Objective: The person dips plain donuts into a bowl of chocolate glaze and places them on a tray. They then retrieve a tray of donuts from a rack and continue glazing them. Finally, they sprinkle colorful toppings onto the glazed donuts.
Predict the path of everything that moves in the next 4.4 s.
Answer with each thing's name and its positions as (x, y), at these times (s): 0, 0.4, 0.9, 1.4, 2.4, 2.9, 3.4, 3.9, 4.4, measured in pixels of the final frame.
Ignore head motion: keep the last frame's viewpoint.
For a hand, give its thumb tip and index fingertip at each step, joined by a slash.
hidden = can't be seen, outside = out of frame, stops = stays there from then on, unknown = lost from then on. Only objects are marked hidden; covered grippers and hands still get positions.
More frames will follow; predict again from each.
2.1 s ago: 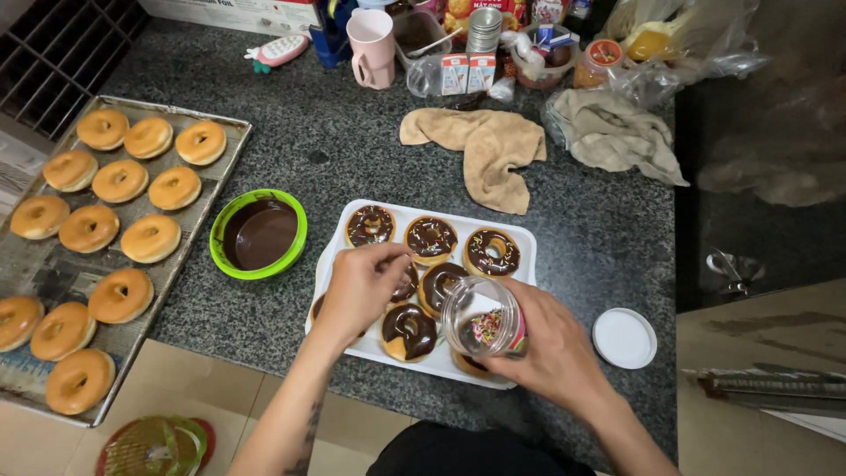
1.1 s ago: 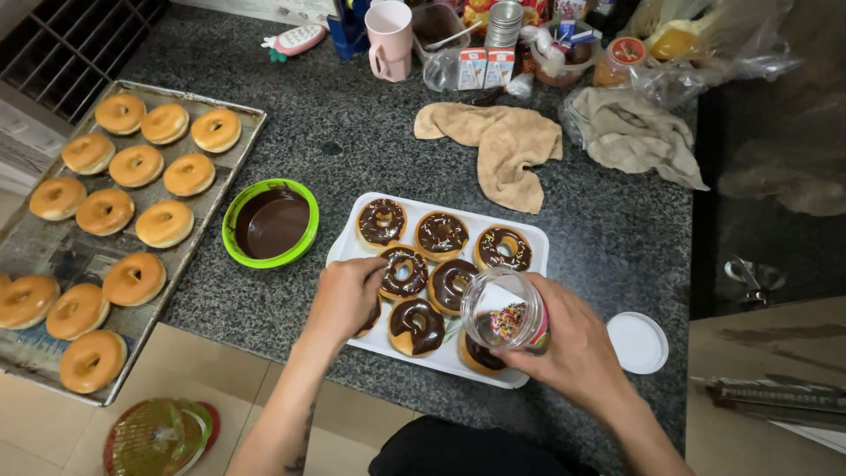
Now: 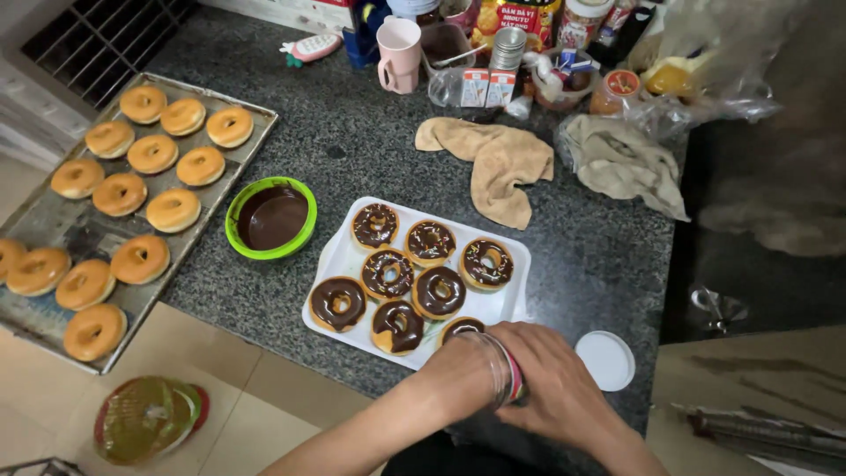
clear plastic jar of sprinkles: (502, 370) (516, 353) (538, 328) (536, 325) (502, 369) (509, 343) (521, 333) (525, 330) (509, 344)
left hand: (493, 368)/(502, 354) (506, 355)/(516, 354) (445, 275)/(456, 273) (425, 260)/(433, 261) (493, 372)/(498, 358) (477, 319)/(482, 316) (418, 287)/(425, 281) (412, 273)/(417, 281) (466, 335)/(488, 329)
right hand: (498, 413)/(490, 333) (508, 393)/(521, 318) (524, 366)/(552, 296) (525, 366)/(559, 293) (502, 411)/(491, 332) (496, 385)/(513, 313) (514, 374)/(533, 302) (516, 372)/(537, 302) (501, 386)/(519, 312)

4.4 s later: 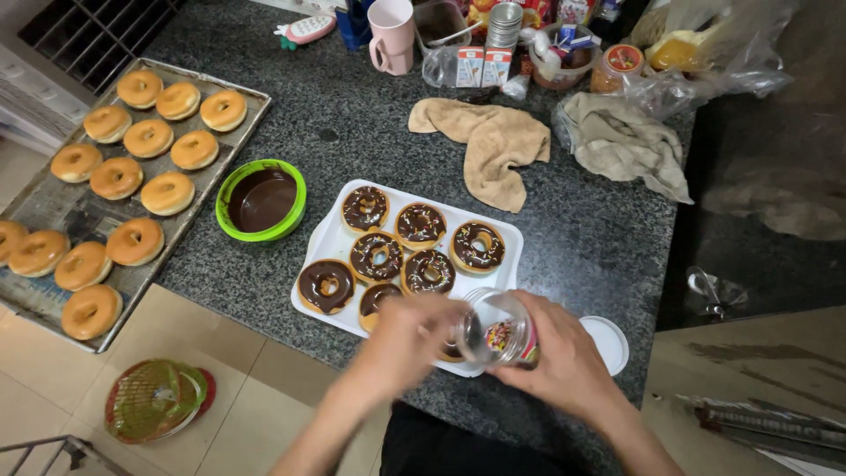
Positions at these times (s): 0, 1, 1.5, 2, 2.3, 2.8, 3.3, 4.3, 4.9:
clear plastic jar of sprinkles: (498, 329) (412, 329) (420, 320) (419, 315) (416, 321) (424, 366) (421, 334) (432, 331) (443, 328)
left hand: (451, 317)/(473, 312) (330, 279)/(335, 280) (298, 269)/(306, 273) (300, 267)/(303, 277) (331, 306)/(347, 291) (407, 382)/(414, 373) (331, 284)/(335, 273) (294, 288)/(307, 277) (304, 322)/(335, 285)
right hand: (490, 371)/(510, 296) (416, 375)/(414, 294) (420, 363)/(426, 283) (421, 358)/(422, 279) (419, 364)/(421, 284) (428, 403)/(405, 328) (426, 378)/(424, 300) (436, 377)/(433, 294) (445, 373)/(454, 289)

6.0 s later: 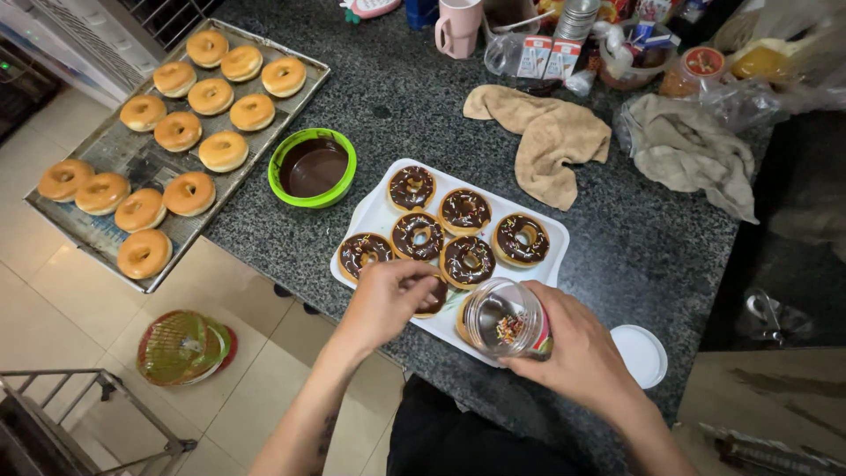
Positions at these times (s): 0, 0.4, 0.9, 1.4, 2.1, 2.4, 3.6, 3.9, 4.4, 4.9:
clear plastic jar of sprinkles: (509, 320) (513, 318) (511, 314) (510, 315) (504, 339) (496, 371) (517, 329) (520, 327) (518, 340) (549, 380)
left hand: (436, 283)/(442, 276) (426, 265)/(433, 258) (402, 260)/(407, 264) (397, 266)/(413, 264) (496, 352)/(496, 353) (484, 377)/(486, 368) (410, 300)/(417, 300) (406, 299)/(414, 304) (467, 331)/(480, 323) (539, 383)/(546, 375)
right hand: (501, 362)/(518, 288) (511, 363)/(525, 288) (508, 359)/(524, 285) (505, 358)/(522, 285) (497, 382)/(504, 302) (498, 406)/(487, 325) (511, 373)/(528, 298) (514, 372)/(532, 295) (509, 382)/(524, 308) (552, 425)/(548, 342)

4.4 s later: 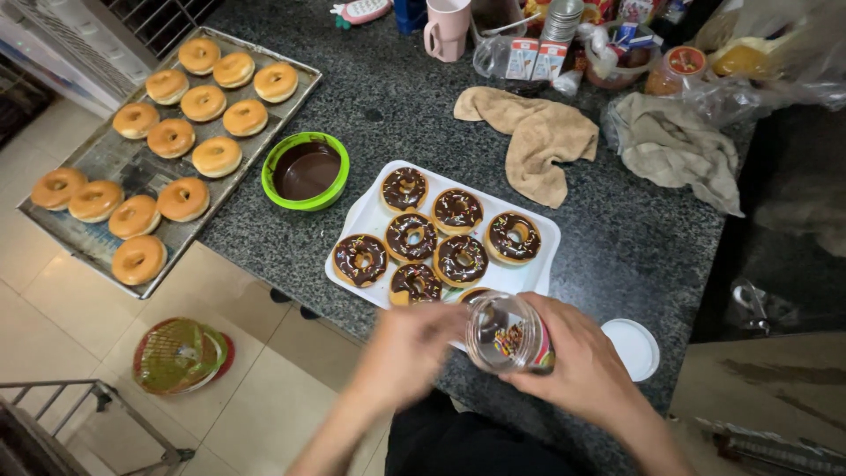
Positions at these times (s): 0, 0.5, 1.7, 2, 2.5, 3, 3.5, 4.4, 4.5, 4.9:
clear plastic jar of sprinkles: (510, 335) (542, 373) (573, 401) (569, 389) (549, 383) (516, 424) (543, 397) (543, 393) (544, 392) (552, 391)
left hand: (459, 326)/(472, 317) (532, 377)/(539, 369) (485, 287)/(493, 288) (479, 283)/(490, 283) (468, 301)/(485, 295) (501, 422)/(522, 416) (497, 330)/(505, 329) (454, 299)/(468, 293) (460, 300)/(467, 299) (474, 289)/(487, 286)
right hand: (502, 376)/(516, 302) (546, 419)/(540, 335) (539, 431)/(604, 376) (537, 418)/(599, 369) (521, 414)/(568, 359) (493, 452)/(519, 380) (520, 432)/(571, 372) (516, 430)/(569, 369) (516, 428)/(567, 369) (525, 424)/(574, 368)

